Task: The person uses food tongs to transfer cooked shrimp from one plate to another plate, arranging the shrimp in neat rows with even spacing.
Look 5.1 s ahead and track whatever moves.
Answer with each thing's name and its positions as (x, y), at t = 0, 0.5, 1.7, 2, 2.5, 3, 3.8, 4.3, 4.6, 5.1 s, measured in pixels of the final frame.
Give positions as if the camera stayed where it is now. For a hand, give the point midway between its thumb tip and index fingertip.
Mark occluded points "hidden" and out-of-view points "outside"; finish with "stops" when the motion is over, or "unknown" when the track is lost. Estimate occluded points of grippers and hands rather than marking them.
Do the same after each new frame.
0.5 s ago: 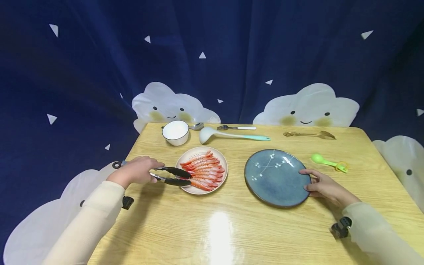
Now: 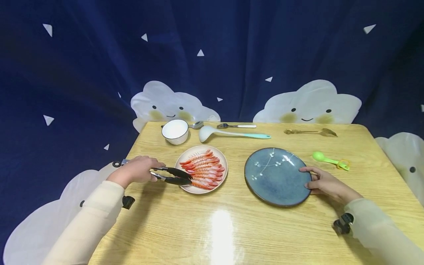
black-tipped metal tongs: (159, 173) (159, 175) (158, 176) (170, 169) (223, 158) (236, 154) (238, 149) (242, 153) (243, 154) (236, 152)
cooked red shrimp: (201, 182) (202, 182) (205, 181) (211, 177) (259, 168) (271, 162) stops
left hand: (163, 173) (161, 176) (158, 178) (170, 169) (219, 158) (234, 154) (238, 150) (242, 154) (242, 155) (235, 153)

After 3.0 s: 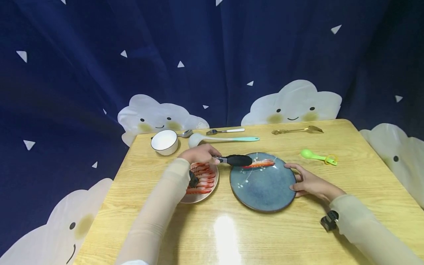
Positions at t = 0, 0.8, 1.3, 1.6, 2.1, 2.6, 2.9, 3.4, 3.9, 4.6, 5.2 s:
black-tipped metal tongs: (223, 160) (224, 154) (229, 158) (229, 160) (222, 157) (174, 171) (156, 182) (151, 188) (152, 189) (154, 190) (163, 182)
left hand: (222, 159) (226, 155) (231, 158) (231, 160) (223, 158) (175, 172) (156, 183) (151, 191) (154, 190) (153, 193) (163, 185)

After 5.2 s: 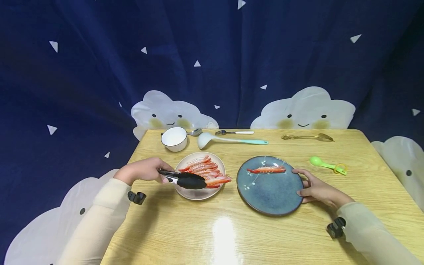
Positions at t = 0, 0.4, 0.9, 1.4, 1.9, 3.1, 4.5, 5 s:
black-tipped metal tongs: (172, 177) (201, 170) (228, 169) (236, 168) (236, 167) (235, 166) (169, 172) (163, 178)
cooked red shrimp: (215, 181) (242, 178) (267, 179) stops
left hand: (173, 180) (200, 172) (227, 169) (235, 168) (235, 169) (235, 166) (170, 174) (162, 181)

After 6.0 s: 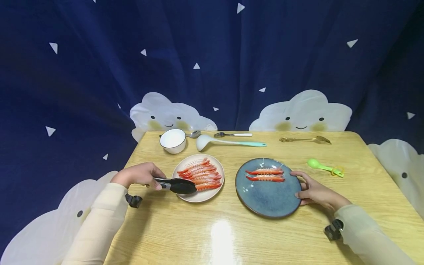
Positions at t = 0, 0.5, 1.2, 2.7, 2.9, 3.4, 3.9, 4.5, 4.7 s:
black-tipped metal tongs: (166, 184) (164, 184) (179, 176) (234, 173) stops
cooked red shrimp: (205, 187) (204, 188) (220, 180) (270, 184) (270, 184) stops
left hand: (165, 186) (163, 186) (179, 177) (234, 171) stops

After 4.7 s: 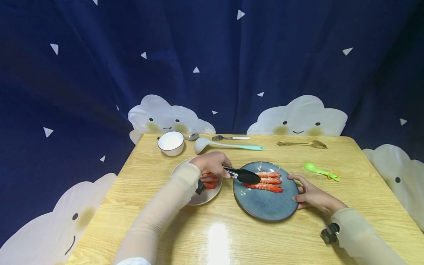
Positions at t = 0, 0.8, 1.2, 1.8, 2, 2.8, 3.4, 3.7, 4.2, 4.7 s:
black-tipped metal tongs: (233, 173) (183, 172) (161, 180) (155, 184) (156, 184) (159, 188) (161, 189) (160, 186) (187, 181) (225, 182)
cooked red shrimp: (200, 187) (200, 187) (200, 187) (200, 187) (200, 187) (200, 190) (202, 189) (203, 183) (231, 188) (264, 199)
left hand: (231, 175) (183, 173) (162, 181) (155, 188) (155, 188) (159, 191) (161, 191) (160, 188) (187, 183) (223, 181)

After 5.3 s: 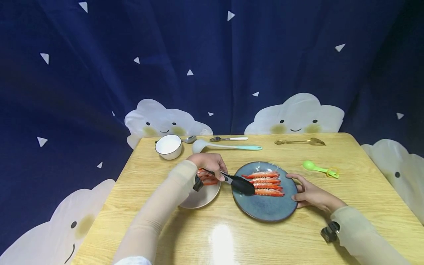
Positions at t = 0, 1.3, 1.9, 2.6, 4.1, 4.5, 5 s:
black-tipped metal tongs: (229, 180) (172, 175) (161, 187) (159, 190) (174, 171) (204, 174) (224, 184)
cooked red shrimp: (200, 184) (200, 184) (200, 184) (201, 187) (220, 168) (249, 178) (268, 195)
left hand: (228, 178) (173, 178) (162, 189) (161, 193) (174, 172) (204, 174) (222, 185)

